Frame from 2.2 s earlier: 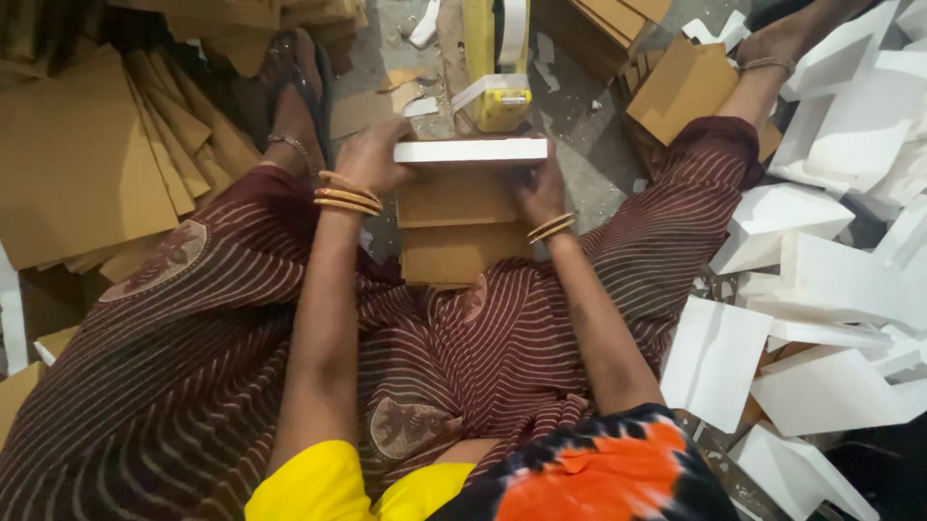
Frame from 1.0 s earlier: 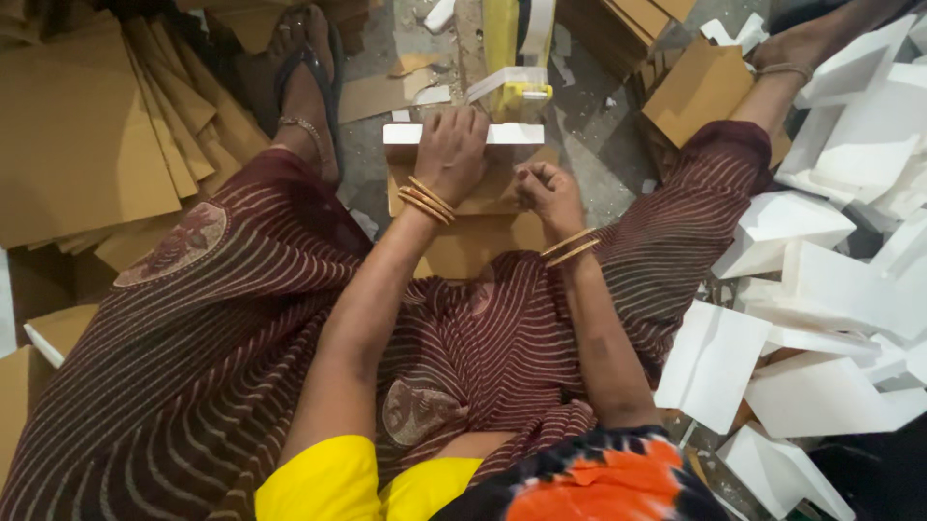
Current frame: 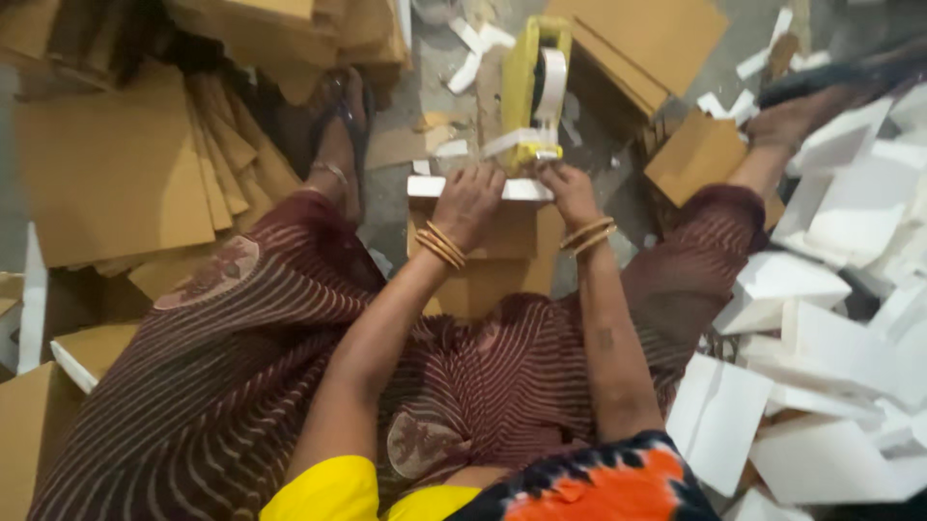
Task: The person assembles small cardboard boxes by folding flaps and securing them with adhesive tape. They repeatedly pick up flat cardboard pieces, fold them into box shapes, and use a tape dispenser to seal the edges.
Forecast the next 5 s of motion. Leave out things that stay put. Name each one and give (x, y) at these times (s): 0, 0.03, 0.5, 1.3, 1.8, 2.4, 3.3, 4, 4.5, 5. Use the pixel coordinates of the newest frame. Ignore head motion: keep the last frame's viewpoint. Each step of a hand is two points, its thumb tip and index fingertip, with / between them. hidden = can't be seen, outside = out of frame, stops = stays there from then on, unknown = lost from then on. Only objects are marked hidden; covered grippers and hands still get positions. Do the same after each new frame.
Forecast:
white foam corner piece lined with cardboard: (479, 211) (481, 212) (486, 218) (532, 226) (533, 221) (548, 229) (574, 225) (573, 219) (577, 221) (559, 234)
left hand: (492, 194)/(498, 179) (492, 194)/(498, 178) (500, 200)/(504, 189) (471, 187)/(490, 171) (476, 193)/(489, 171) (495, 199)/(510, 182) (521, 199)/(521, 176) (534, 207)/(527, 173) (523, 211)/(520, 170) (506, 215)/(514, 188)
right hand: (542, 168)/(531, 170) (542, 168)/(532, 168) (535, 191)/(527, 189) (588, 235)/(582, 200) (565, 118)/(562, 126) (548, 147)/(541, 150) (532, 221)/(528, 217) (536, 223)/(532, 220) (568, 200)/(571, 197) (539, 187)/(544, 188)

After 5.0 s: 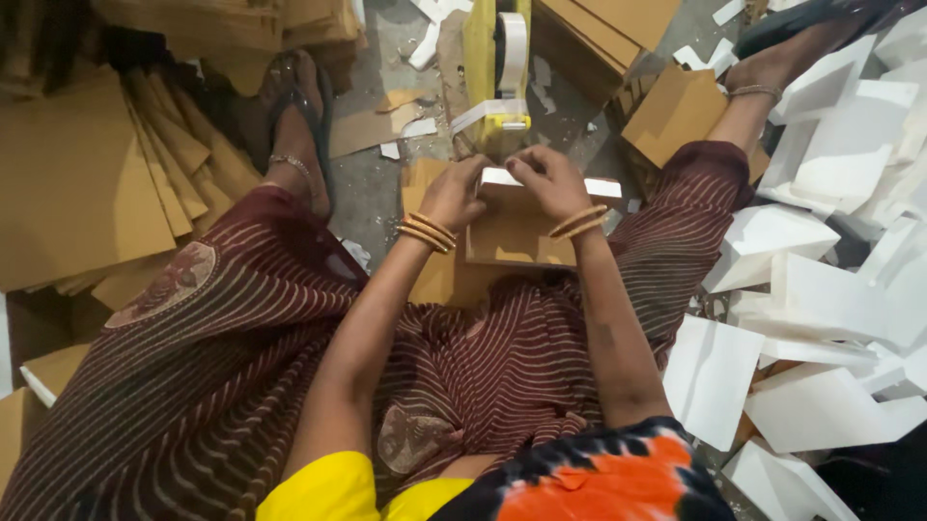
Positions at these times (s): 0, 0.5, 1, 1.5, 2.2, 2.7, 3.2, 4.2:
white foam corner piece lined with cardboard: (539, 211) (539, 214) (535, 230) (542, 227) (467, 200) stops
left hand: (483, 197)/(488, 168) (480, 205)/(479, 170) (484, 211)/(477, 186) (485, 214)/(486, 180) (472, 179)/(480, 150) (471, 180)/(472, 158) (474, 180)/(475, 160) (476, 185)/(481, 156)
right hand: (513, 165)/(519, 165) (513, 159)/(510, 151) (506, 184)/(520, 175) (527, 218)/(526, 178) (521, 251)/(525, 235) (526, 100)/(518, 105) (518, 207)/(513, 206) (517, 147)/(512, 151)

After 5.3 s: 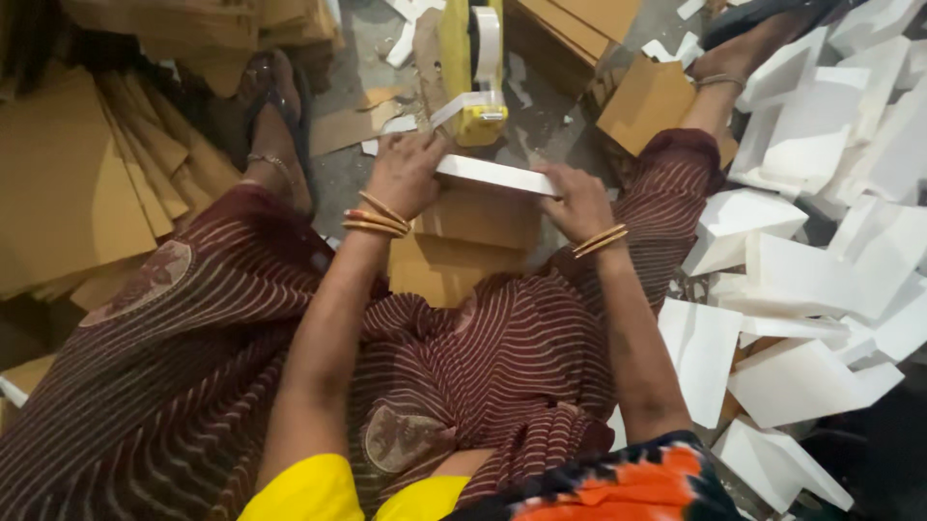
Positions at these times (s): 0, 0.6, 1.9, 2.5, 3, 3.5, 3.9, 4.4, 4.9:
white foam corner piece lined with cardboard: (487, 197) (497, 201) (512, 190) (510, 208) (508, 210) (509, 214) (511, 215) (508, 207) (511, 216)
left hand: (432, 178)/(450, 150) (456, 189)/(454, 156) (461, 183)/(463, 144) (448, 195)/(456, 156) (452, 199)/(457, 174) (451, 206)/(455, 182) (469, 208)/(470, 167) stops
right hand: (539, 203)/(531, 171) (491, 112)/(488, 120) (506, 184)/(514, 168) (489, 152)/(497, 160) (484, 170)/(483, 170) (507, 172)/(517, 161) (523, 217)/(518, 180) (522, 214)/(517, 175) (557, 215)/(551, 181)

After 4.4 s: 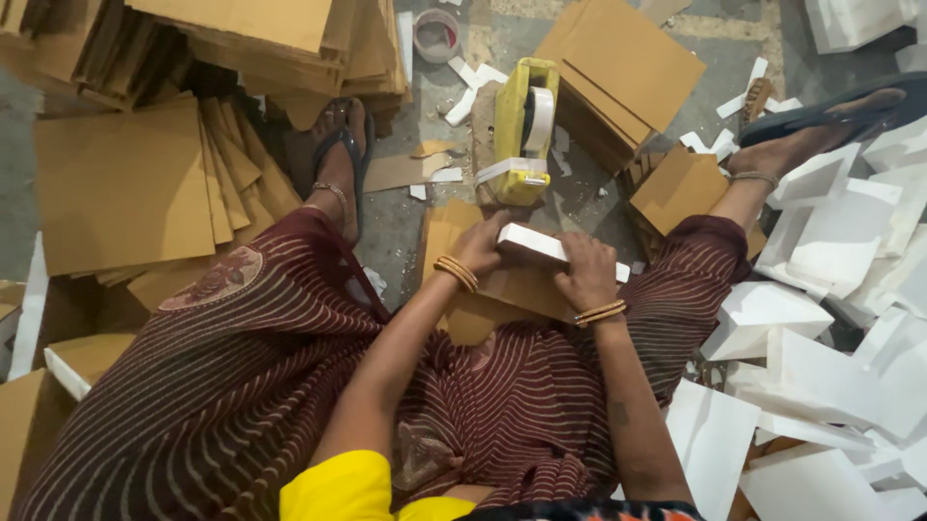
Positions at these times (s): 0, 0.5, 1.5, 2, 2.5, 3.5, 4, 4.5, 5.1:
white foam corner piece lined with cardboard: (547, 263) (549, 272) (658, 162) (663, 175) hidden hidden hidden hidden hidden
white foam corner piece: (710, 446) (710, 446) (710, 446) (710, 446) (710, 446) (806, 366) (504, 299) (575, 314) (583, 309)
brown creased cardboard sheet: (475, 307) (475, 307) (475, 307) (475, 307) (552, 306) (553, 276) (538, 256) (557, 281) (489, 295)
left hand: (514, 256)/(517, 216) (513, 258)/(515, 214) (488, 272)/(491, 234) (491, 273)/(493, 234) (491, 276)/(489, 225) (480, 236)/(475, 208) (481, 228)/(482, 207) (492, 231)/(496, 210) (447, 271)/(431, 228)
right hand: (560, 272)/(561, 235) (594, 279)/(593, 246) (623, 236)/(652, 215) (640, 229)/(651, 222) (588, 313)/(617, 277) (799, 425)/(847, 420) (523, 300)/(508, 282) (613, 327)/(627, 310) (622, 335)/(631, 313)

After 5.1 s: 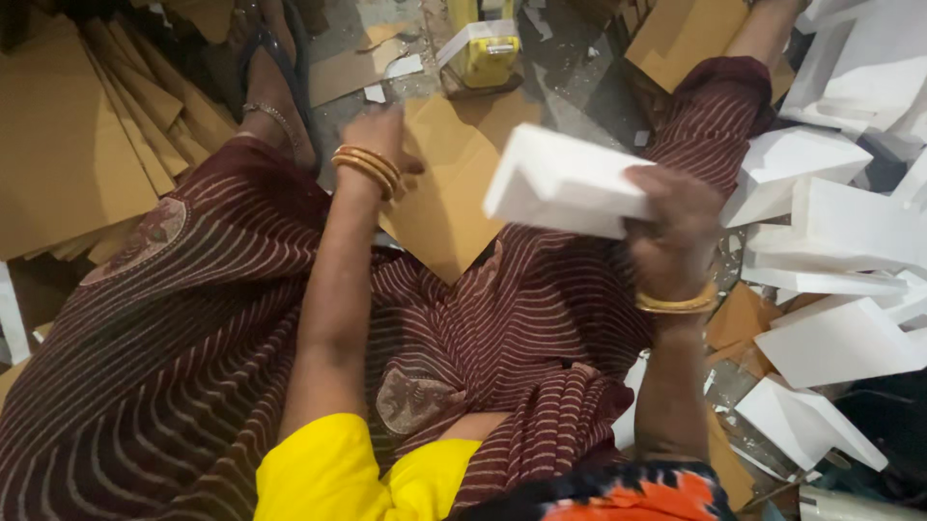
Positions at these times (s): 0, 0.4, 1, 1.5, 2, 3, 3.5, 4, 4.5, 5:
white foam corner piece: (572, 184) (486, 215) (485, 189) (492, 144) (505, 149) (509, 166) (511, 170) (512, 171) (515, 167) hidden
brown creased cardboard sheet: (452, 181) (464, 153) (474, 135) hidden hidden hidden (531, 134) (526, 133) hidden hidden
brown creased cardboard sheet: hidden hidden outside outside outside outside outside outside outside (526, 175)
left hand: (424, 171)/(397, 124) (439, 148)/(428, 121) (511, 166)/(489, 145) (489, 139)/(480, 89) (484, 136)/(473, 84) (506, 151)/(489, 116) (493, 141)/(492, 120) (490, 142)/(493, 115) (507, 151)/(497, 118) (491, 122)/(487, 107)
right hand: (620, 208)/(628, 179) (517, 208)/(497, 190) (513, 171)/(512, 136) (517, 141)/(536, 101) (554, 126)/(563, 92) outside unknown

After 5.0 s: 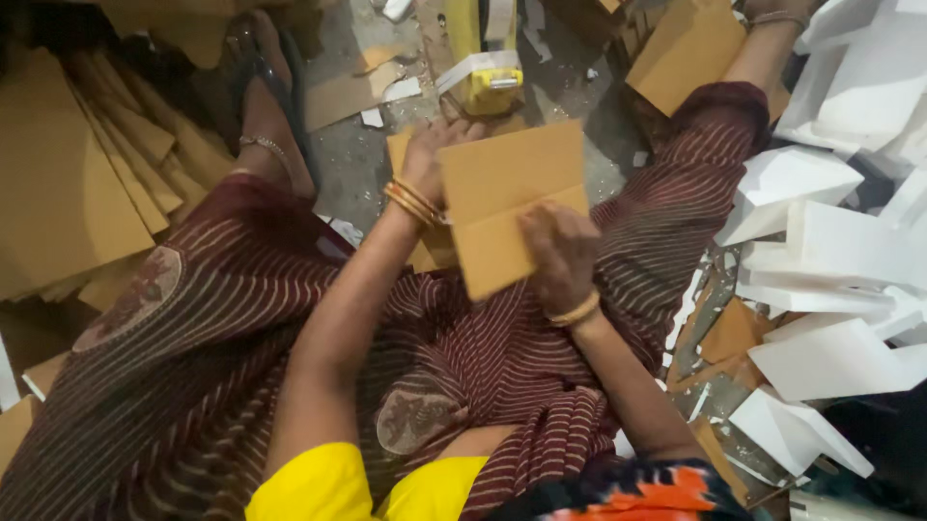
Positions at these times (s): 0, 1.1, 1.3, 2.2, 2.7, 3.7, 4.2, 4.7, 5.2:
white foam corner piece: hidden (462, 138) (459, 133) (455, 130) (457, 132) (468, 150) (473, 162) (512, 147) (533, 141)
brown creased cardboard sheet: (516, 205) (456, 197) (458, 192) (463, 176) (464, 178) (466, 193) (476, 205) (509, 194) (506, 190)
left hand: (478, 150)/(474, 135) (460, 162)/(437, 131) (447, 150)/(444, 123) (450, 147)/(443, 119) (442, 147)/(444, 117) (452, 159)/(458, 131) (478, 180)/(473, 146) (444, 162)/(452, 125) (462, 161)/(472, 123)
right hand: (530, 241)/(527, 213) (454, 211)/(448, 187) (458, 214)/(454, 187) (511, 165)/(505, 163) (521, 152)/(527, 144) (514, 130)/(504, 119) (534, 137)/(541, 113) (581, 145)/(564, 110) (507, 154)/(506, 155)

